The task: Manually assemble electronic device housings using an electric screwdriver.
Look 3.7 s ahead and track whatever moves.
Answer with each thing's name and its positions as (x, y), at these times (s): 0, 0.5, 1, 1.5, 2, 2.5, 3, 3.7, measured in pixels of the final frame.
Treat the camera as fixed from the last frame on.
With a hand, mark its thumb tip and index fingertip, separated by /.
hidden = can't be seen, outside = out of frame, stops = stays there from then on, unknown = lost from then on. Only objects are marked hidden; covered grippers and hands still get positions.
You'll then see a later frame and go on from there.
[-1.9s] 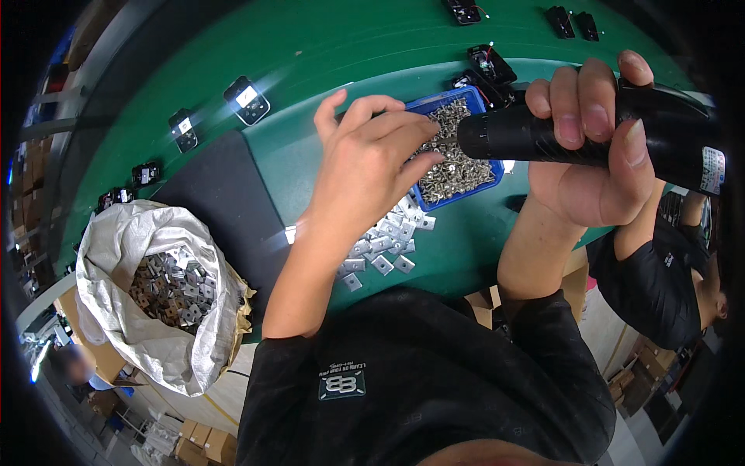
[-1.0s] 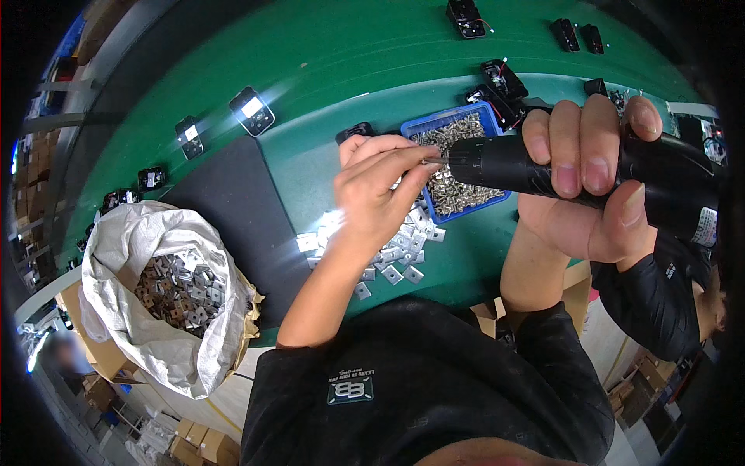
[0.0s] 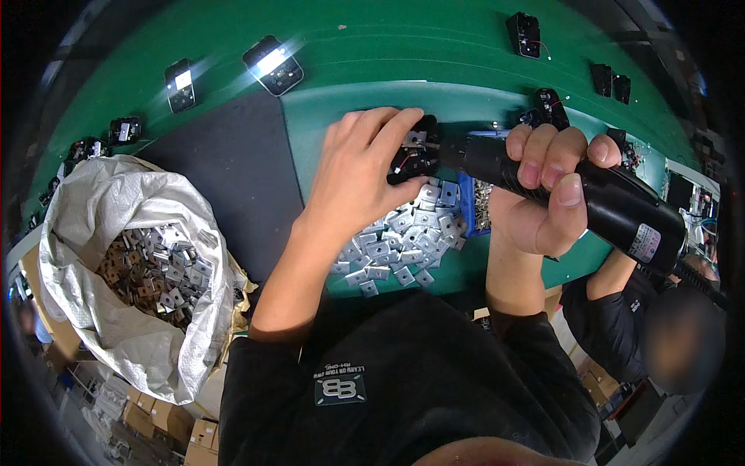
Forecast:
black electric screwdriver: (565, 189) (554, 181) (550, 197) (613, 224) (511, 269) (604, 99) (627, 155) (449, 275)
black device housing: (413, 151) (415, 150) (412, 147) (407, 128) (389, 28) (377, 34) stops
small silver metal plate: (414, 139) (406, 145) (398, 172) (450, 185) (439, 45) (466, 56) (521, 87) (521, 87)
small silver metal plate: hidden hidden hidden hidden hidden hidden (354, 187) (469, 1)
left hand: (411, 180)/(418, 114) (415, 179)/(425, 112) (416, 171)/(423, 107) (408, 145)/(415, 84) (384, 51)/(378, 2) (405, 187)/(406, 144) (356, 194)/(348, 178) (466, 4)/outside
right hand: (562, 184)/(602, 145) (563, 179)/(602, 143) (493, 169)/(552, 155) (559, 220)/(601, 176) (472, 309)/(514, 259) (572, 148)/(562, 99) (599, 163)/(610, 114) (443, 282)/(484, 209)

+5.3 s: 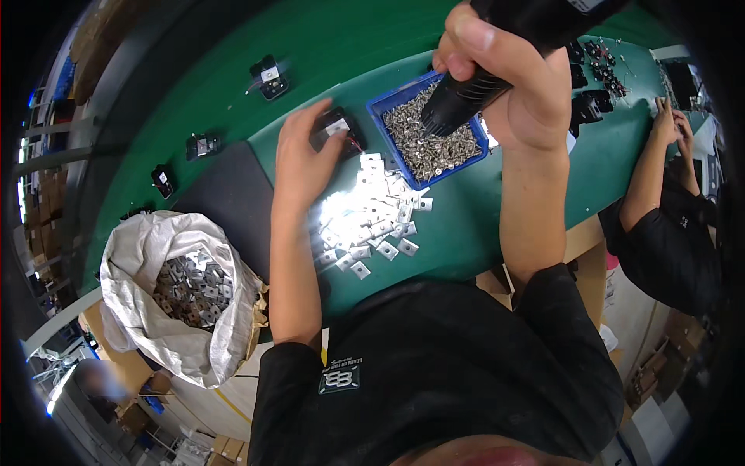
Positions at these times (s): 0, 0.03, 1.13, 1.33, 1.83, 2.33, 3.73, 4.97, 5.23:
black electric screwdriver: (506, 49) (504, 49) (547, 56) (551, 57) (549, 60) (550, 31) (518, 9) (499, 7) (503, 6)
left hand: (337, 129)/(326, 110) (337, 129)/(324, 109) (432, 148)/(422, 137) (435, 147)/(423, 137) (436, 142)/(422, 133) (420, 137)/(410, 120) (392, 137)/(388, 125) (388, 136)/(375, 125) (371, 150)/(355, 122)
right hand: (451, 25)/outside (453, 25)/outside (488, 17)/outside (500, 14)/outside (500, 10)/outside (491, 35)/outside (468, 43)/outside (442, 47)/outside (420, 45)/(428, 9)

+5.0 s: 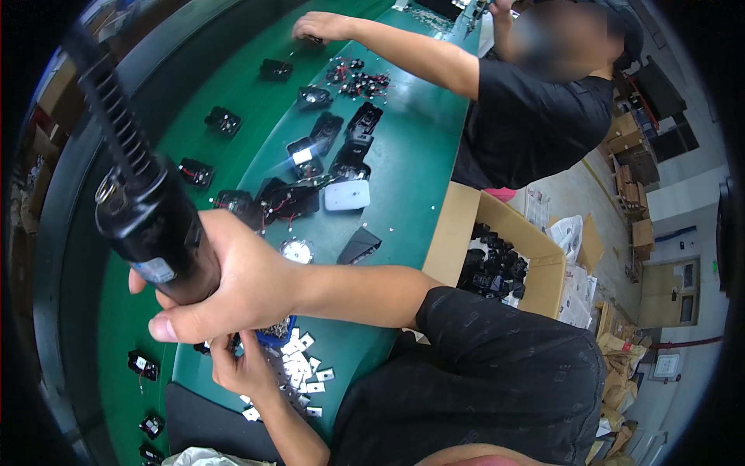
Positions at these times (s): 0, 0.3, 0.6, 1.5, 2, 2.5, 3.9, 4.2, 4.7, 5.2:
black electric screwdriver: (169, 245) (169, 242) (190, 288) (194, 309) (193, 310) (192, 314) hidden hidden hidden (173, 305)
black device housing: (209, 345) (209, 345) (209, 345) (223, 336) (226, 336) (226, 330) (157, 332) stops
black device housing: (359, 246) (359, 246) (359, 246) (359, 246) (359, 246) (359, 246) (359, 246) (359, 246) (303, 256) (204, 357)
small silver metal plate: (209, 343) (209, 343) (209, 343) (221, 329) (223, 329) (224, 325) (155, 330) stops
left hand: (240, 321)/(225, 322) (238, 341)/(210, 334) (240, 358)/(181, 338) (246, 343)/(200, 317) (248, 343)/(201, 319) (245, 340)/(198, 318) (242, 288)/(219, 258) (354, 269)/(346, 224) (290, 266)/(284, 239) (206, 355)/(187, 349)
right hand: (164, 340)/(143, 282) (160, 340)/(149, 292) (166, 315)/(145, 252) (183, 326)/(155, 274) (185, 328)/(157, 278) (186, 333)/(162, 296) outside outside outside (159, 348)/(130, 293)

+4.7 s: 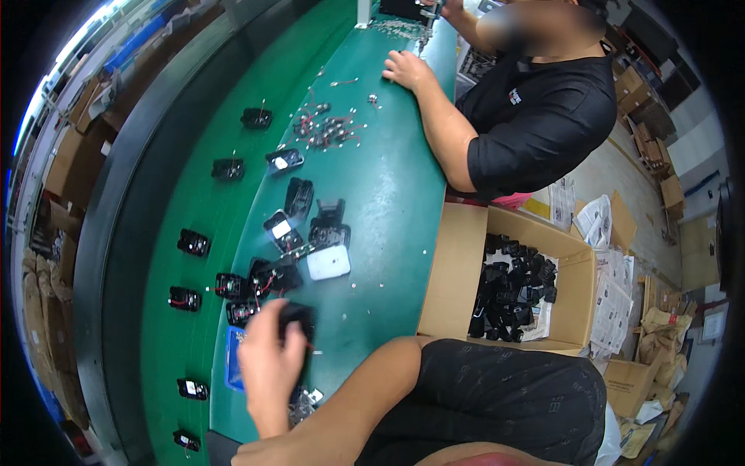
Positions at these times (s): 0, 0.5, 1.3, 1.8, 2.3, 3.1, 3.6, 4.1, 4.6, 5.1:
black electric screwdriver: hidden (178, 398) (190, 360) (196, 369) (192, 361) (186, 360) (188, 370) (185, 378) stops
black device housing: (296, 323) (234, 407) (232, 417) stops
small silver metal plate: hidden hidden hidden (285, 428) (239, 425) (239, 401) (233, 412) stops
left hand: (289, 332)/(278, 309) (236, 406)/(219, 402) (256, 390)/(246, 385) (293, 430)/(280, 431) (246, 431)/(241, 431) (240, 406)/(225, 401) (280, 376)/(268, 369) (280, 373)/(272, 371) (278, 372)/(273, 369) (273, 368)/(267, 369)
right hand: outside (177, 423)/(148, 390) (175, 388)/(145, 339) (175, 389)/(146, 346) (176, 381)/(146, 341) (172, 385)/(147, 343) (170, 391)/(140, 350) (170, 394)/(150, 366) (168, 395)/(145, 363) (166, 392)/(146, 360)

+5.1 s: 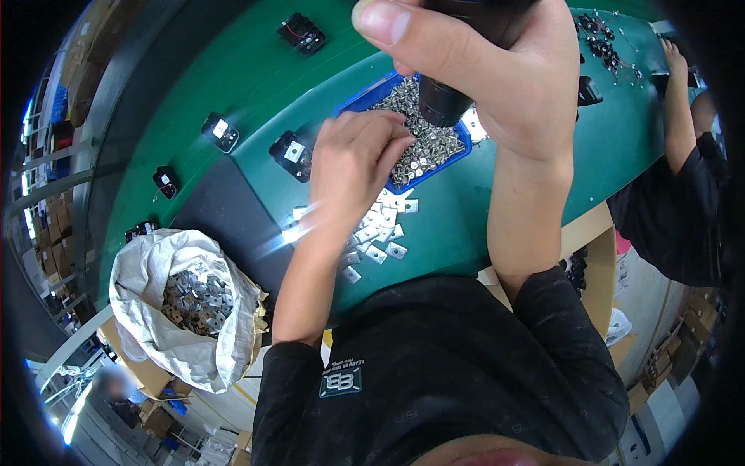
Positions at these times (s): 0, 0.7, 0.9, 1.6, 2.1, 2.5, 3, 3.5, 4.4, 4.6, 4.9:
black electric screwdriver: (468, 35) (491, 90) (468, 105) (468, 111) (445, 107) (458, 105) (431, 100) (286, 77) (286, 78) (284, 87) (286, 86)
black device housing: (293, 155) (293, 155) (293, 155) (293, 155) (293, 155) (293, 155) (293, 155) (293, 155) (282, 157) stops
small silver screw: (409, 129) (384, 167) (383, 170) (383, 171) (383, 170) (384, 165) (313, 203) (253, 181) (248, 162) hidden hidden
left hand: (404, 144)/(398, 140) (377, 182)/(367, 165) (372, 181)/(365, 168) (360, 176)/(365, 169) (359, 170)/(368, 169) (357, 165)/(369, 169) (345, 160)/(381, 161) (319, 185)/(281, 129) (326, 174)/(294, 123) stops
right hand: (370, 10)/outside (444, 66)/outside (401, 97)/outside (455, 80)/outside (418, 78)/outside (433, 49)/outside (394, 33)/outside (207, 101)/outside (262, 108)/(250, 38) (266, 111)/(251, 36) (270, 105)/(254, 29)

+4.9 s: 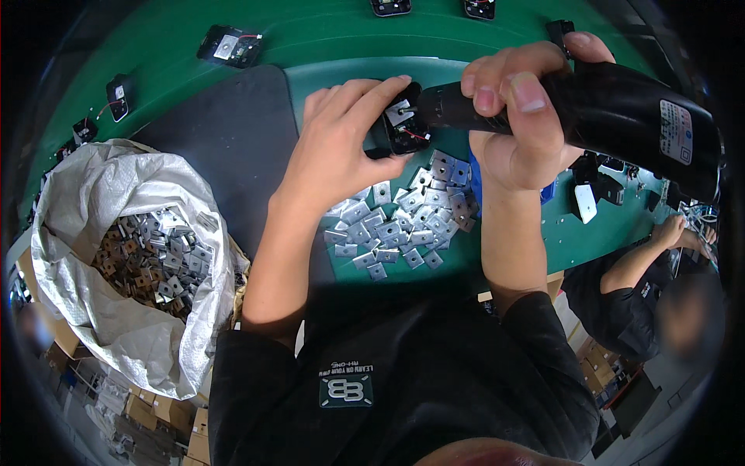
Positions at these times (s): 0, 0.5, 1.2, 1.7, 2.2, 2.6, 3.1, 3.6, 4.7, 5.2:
black electric screwdriver: (570, 111) (571, 100) (660, 174) (649, 150) (611, 125) (631, 146) (633, 153) (635, 159) (658, 245) (650, 244)
black device housing: (403, 119) (404, 123) (319, 21) (326, 24) (338, 28) stops
black device housing: (391, 5) (391, 5) (391, 5) (390, 16) (418, 139) stops
small silver metal plate: (399, 112) (400, 115) (315, 14) (322, 17) (335, 23) stops
small silver metal plate: hidden hidden hidden hidden (359, 188) (346, 194) (383, 130) (397, 129) hidden hidden
left hand: (396, 156)/(403, 84) (404, 151)/(403, 79) (327, 42)/outside (377, 54)/(369, 29) (355, 200)/(358, 169) (346, 202)/(343, 187) (370, 137)/(363, 124) (390, 133)/(390, 108) (493, 189)/(508, 178) (493, 191)/(508, 178)
right hand: (524, 94)/(578, 25) (484, 76)/(543, 33) (640, 151)/(667, 102) (625, 123)/(645, 69) (586, 95)/(612, 51) (620, 115)/(641, 69) (632, 126)/(649, 80) (622, 126)/(642, 75) (682, 262)/(670, 239) (680, 283)/(665, 246)

